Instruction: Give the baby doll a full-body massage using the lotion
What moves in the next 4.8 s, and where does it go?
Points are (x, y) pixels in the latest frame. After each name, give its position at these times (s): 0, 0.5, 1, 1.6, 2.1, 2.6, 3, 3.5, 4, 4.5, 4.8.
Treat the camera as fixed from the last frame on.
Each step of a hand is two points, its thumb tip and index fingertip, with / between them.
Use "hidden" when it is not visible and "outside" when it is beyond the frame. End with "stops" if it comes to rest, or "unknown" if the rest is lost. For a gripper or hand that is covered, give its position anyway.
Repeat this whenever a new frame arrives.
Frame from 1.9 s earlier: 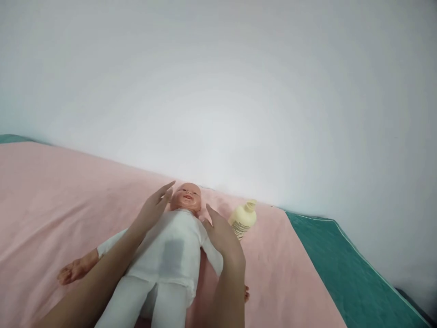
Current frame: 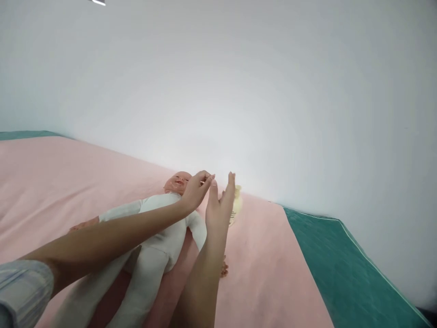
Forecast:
left hand: (213, 175)/(211, 183) (160, 209)/(165, 177) (148, 187)/(163, 179) (152, 190)/(163, 193) (159, 213)/(169, 213) (164, 223)/(179, 207) (162, 206)/(169, 193) (151, 197)/(156, 192) (161, 219)/(173, 220) (164, 220)/(177, 206) (159, 199)/(168, 199)
right hand: (216, 180)/(231, 172) (174, 174)/(163, 164) (144, 177)/(148, 174) (135, 224)/(139, 208) (153, 240)/(184, 199) (158, 242)/(187, 201) (155, 230)/(177, 199) (138, 220)/(150, 201) (163, 227)/(186, 202) unknown

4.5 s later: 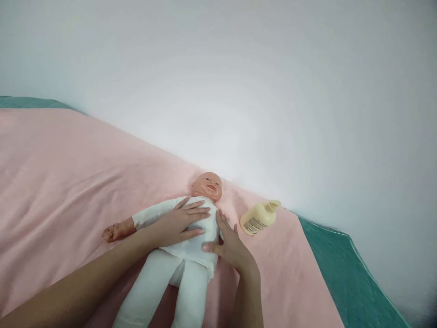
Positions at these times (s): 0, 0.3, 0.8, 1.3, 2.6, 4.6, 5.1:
left hand: (203, 232)/(212, 216) (196, 207)/(201, 205) (189, 199)/(193, 200) (201, 212)/(206, 211) (184, 203)/(189, 195) (113, 232)/(116, 224) (168, 232)/(171, 204)

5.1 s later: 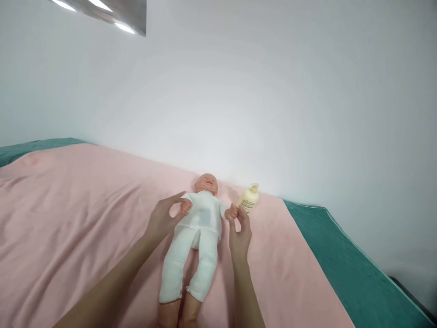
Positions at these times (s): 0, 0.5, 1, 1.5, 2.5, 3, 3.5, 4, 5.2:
left hand: (187, 208)/(185, 193) (198, 218)/(207, 208) (153, 192)/(153, 191) unknown
right hand: (232, 216)/(238, 206) (211, 225)/(207, 213) (254, 223)/(255, 220) (250, 219)/(253, 218) (230, 219)/(235, 210) (254, 221)/(253, 217) (250, 217)/(254, 213) (215, 225)/(213, 214) (253, 222)/(254, 220)

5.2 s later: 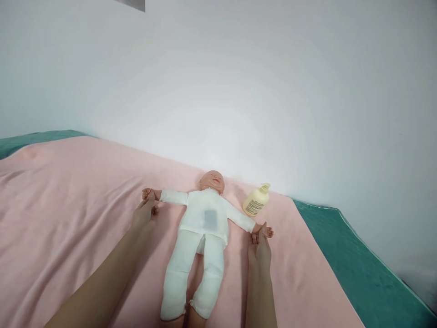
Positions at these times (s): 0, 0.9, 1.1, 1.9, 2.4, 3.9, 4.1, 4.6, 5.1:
left hand: (155, 191)/(155, 202) (198, 223)/(206, 219) (199, 224)/(208, 222) (154, 192)/(155, 203) (183, 203)/(179, 194) (157, 192)/(155, 196) (157, 192)/(157, 195) (196, 219)/(202, 212) (196, 219)/(202, 213)
right hand: (263, 225)/(263, 222) (221, 229)/(219, 216) (219, 230)/(216, 218) (261, 227)/(260, 219) (251, 223)/(257, 216) (259, 227)/(259, 224) (260, 226)/(262, 222) (226, 228)/(229, 215) (222, 228)/(222, 216)

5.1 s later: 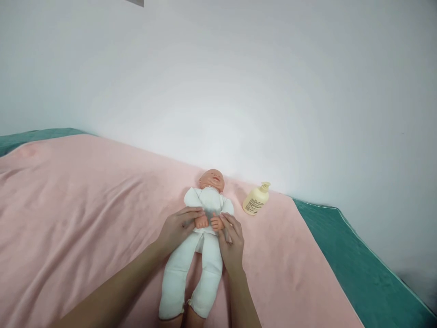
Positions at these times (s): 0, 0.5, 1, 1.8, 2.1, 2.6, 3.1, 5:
left hand: (195, 218)/(201, 212) (160, 191)/(153, 201) (162, 190)/(162, 191) (198, 223)/(206, 219) (193, 210)/(193, 203) (164, 202)/(157, 196) (167, 205)/(161, 204) (189, 170)/(187, 171)
right hand: (221, 227)/(222, 215) (260, 226)/(260, 221) (257, 223)/(262, 217) (217, 228)/(215, 217) (235, 223)/(240, 215) unknown

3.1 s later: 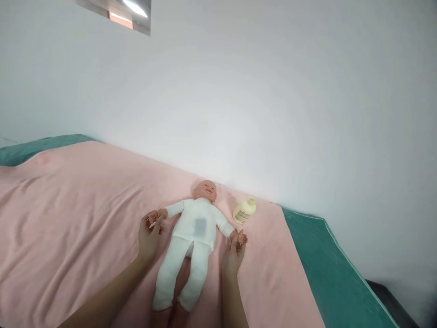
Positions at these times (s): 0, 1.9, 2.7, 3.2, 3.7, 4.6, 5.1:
left hand: (163, 215)/(159, 213) (186, 181)/(184, 180) (160, 232)/(159, 222) (172, 203)/(166, 191) (191, 181)/(188, 187) (184, 193)/(182, 186) (160, 229)/(159, 218)

